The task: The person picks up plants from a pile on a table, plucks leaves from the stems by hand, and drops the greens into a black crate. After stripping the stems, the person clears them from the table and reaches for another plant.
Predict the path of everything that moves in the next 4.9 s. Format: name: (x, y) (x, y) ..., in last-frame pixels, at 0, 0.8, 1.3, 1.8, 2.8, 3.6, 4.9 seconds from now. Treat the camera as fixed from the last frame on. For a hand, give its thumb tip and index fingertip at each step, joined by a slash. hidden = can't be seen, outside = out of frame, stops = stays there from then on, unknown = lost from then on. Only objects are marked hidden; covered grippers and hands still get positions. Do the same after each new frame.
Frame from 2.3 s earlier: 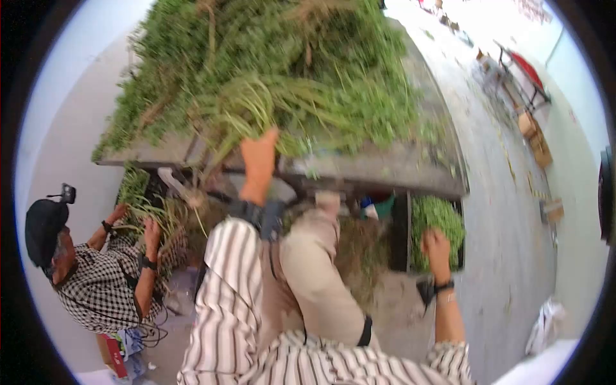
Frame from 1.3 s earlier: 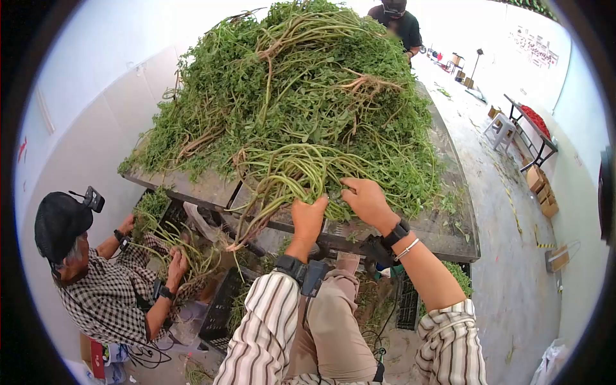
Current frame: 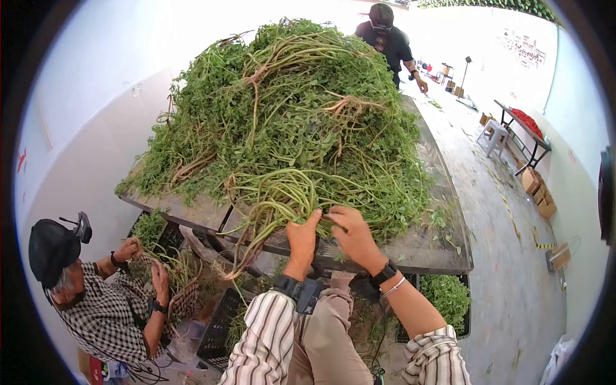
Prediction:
right hand: (337, 226)/(332, 217) (388, 210)/(382, 198) (391, 202)/(384, 194) (375, 218)/(373, 214) (415, 183)/(409, 182) (371, 230)/(371, 225) (387, 224)/(386, 219)

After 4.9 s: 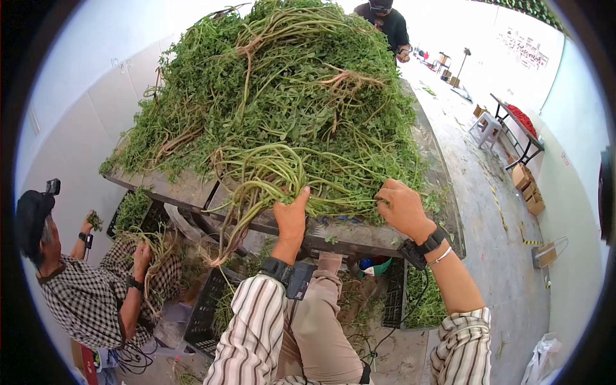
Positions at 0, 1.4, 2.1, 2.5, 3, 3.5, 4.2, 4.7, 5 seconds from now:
bunch of green plant stems with roots: (277, 177) (281, 182) (281, 181) (280, 180) (279, 178) (276, 175) (307, 163) (303, 160) (300, 161)
left hand: (305, 188)/(298, 185) (308, 192)/(305, 193) (307, 191)/(300, 193) (307, 191)/(300, 199) (306, 190)/(299, 195) (300, 182)/(285, 189) (309, 151)/(309, 149) (306, 148)/(307, 147) (303, 149)/(304, 147)
right hand: (382, 202)/(381, 198) (397, 188)/(397, 196) (395, 205)/(394, 197) (401, 195)/(400, 192) (391, 209)/(385, 196) (394, 185)/(389, 177) (402, 191)/(400, 182) (368, 201)/(366, 191) (376, 197)/(372, 191)

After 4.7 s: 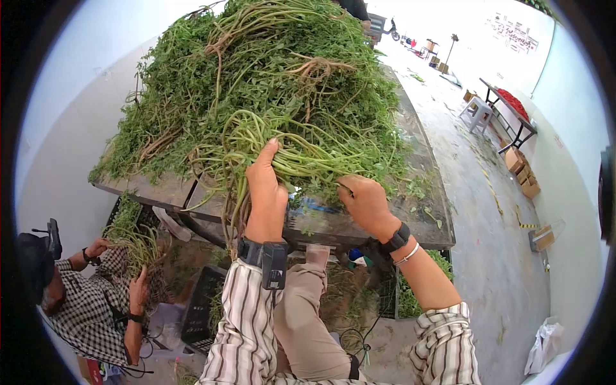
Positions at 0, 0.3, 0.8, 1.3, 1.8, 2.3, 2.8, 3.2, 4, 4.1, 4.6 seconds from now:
bunch of green plant stems with roots: (269, 152) (266, 153) (264, 160) stops
left hand: (271, 139)/(274, 138) (268, 141)/(270, 139) (261, 145)/(265, 144) (262, 156)/(268, 153) (264, 152)/(267, 150) (262, 151)/(265, 148) (268, 152)/(271, 149) (269, 154)/(272, 152) (268, 153)/(273, 150) (266, 153)/(272, 150) (261, 153)/(268, 149)
right hand: (342, 190)/(340, 179) (349, 186)/(345, 179) (360, 199)/(358, 189) (342, 205)/(343, 192) (351, 204)/(349, 203) (351, 207)/(345, 209) (356, 210)/(352, 202) (360, 214)/(352, 209) (363, 208)/(355, 204) (362, 206)/(354, 200) (331, 204)/(327, 202)

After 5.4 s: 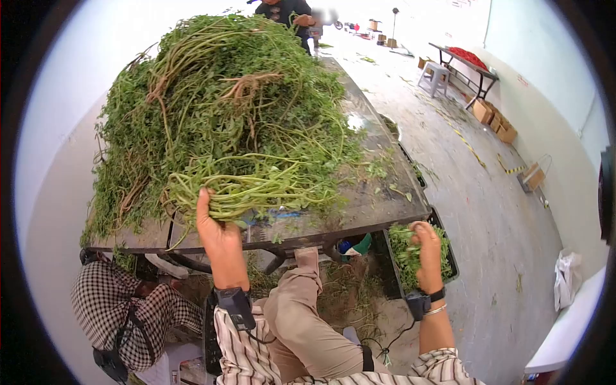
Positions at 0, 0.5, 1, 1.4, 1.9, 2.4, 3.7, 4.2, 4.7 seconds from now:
bunch of green plant stems with roots: (229, 193) (226, 203) (235, 223) (235, 227) (230, 214) (233, 207) (232, 211) stops
left hand: (200, 190)/(208, 190) (196, 204)/(204, 199) (204, 227)/(207, 219) (205, 232)/(209, 225) (201, 218)/(207, 213) (209, 207)/(215, 205) (209, 211)/(213, 207) (210, 212)/(216, 211) (211, 214)/(217, 213)
right hand: (420, 228)/(412, 230) (445, 234)/(449, 225) (392, 235)/(388, 230) (352, 234)/(350, 226) (342, 218)/(339, 210) (353, 207)/(348, 201) (324, 220)/(320, 208) (326, 220)/(322, 212) (333, 224)/(330, 216)

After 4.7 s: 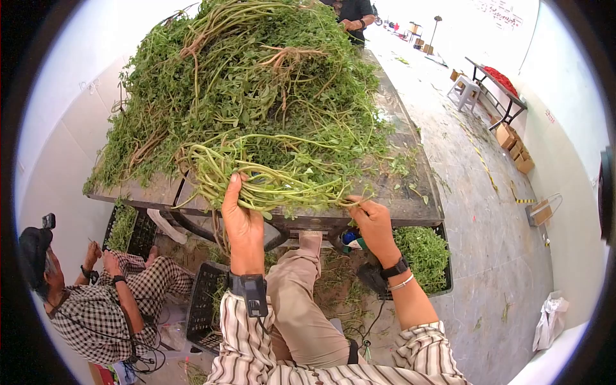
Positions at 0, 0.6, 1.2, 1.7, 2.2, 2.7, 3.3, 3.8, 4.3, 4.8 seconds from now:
bunch of green plant stems with roots: (255, 181) (258, 189) (258, 196) (260, 198) (252, 203) (255, 204) (252, 211) (247, 216) (236, 215) (234, 216)
left hand: (233, 176)/(239, 176) (238, 183)/(243, 180) (235, 190)/(237, 183) (235, 196)/(237, 190) (227, 199)/(231, 195) (233, 203)/(234, 196) (229, 209)/(233, 206) (225, 215)/(227, 210) (216, 215)/(220, 208) (215, 217)/(219, 209)
right hand: (352, 210)/(350, 201) (369, 227)/(362, 222) (448, 244)/(451, 234) (382, 214)/(373, 201) (362, 216)/(354, 209) (370, 222)/(364, 213) (448, 249)/(448, 242) (391, 213)/(387, 204) (295, 214)/(289, 208) (299, 183)/(289, 175)

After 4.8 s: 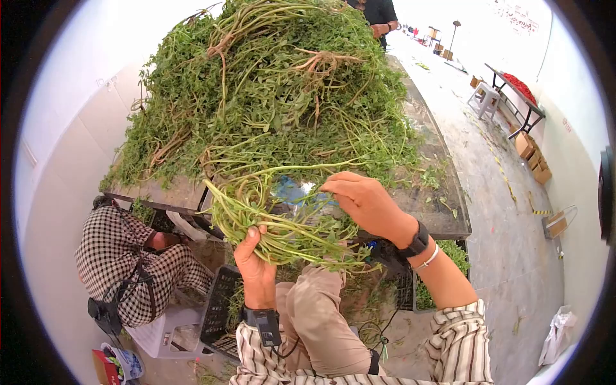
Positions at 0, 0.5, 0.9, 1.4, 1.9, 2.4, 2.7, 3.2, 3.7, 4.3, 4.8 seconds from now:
bunch of green plant stems with roots: (269, 228) (267, 228) (267, 228) (264, 226) (264, 225) (266, 226) (267, 224) (278, 218) stops
right hand: (340, 197)/(329, 188) (343, 189)/(343, 187) (334, 200)/(328, 185) (347, 189)/(341, 184) (359, 192)/(351, 185) (374, 200)/(367, 184) (352, 234)/(345, 227) (375, 203)/(367, 195) (375, 200)/(367, 194) (426, 200)/(421, 188) (478, 265)/(481, 255)

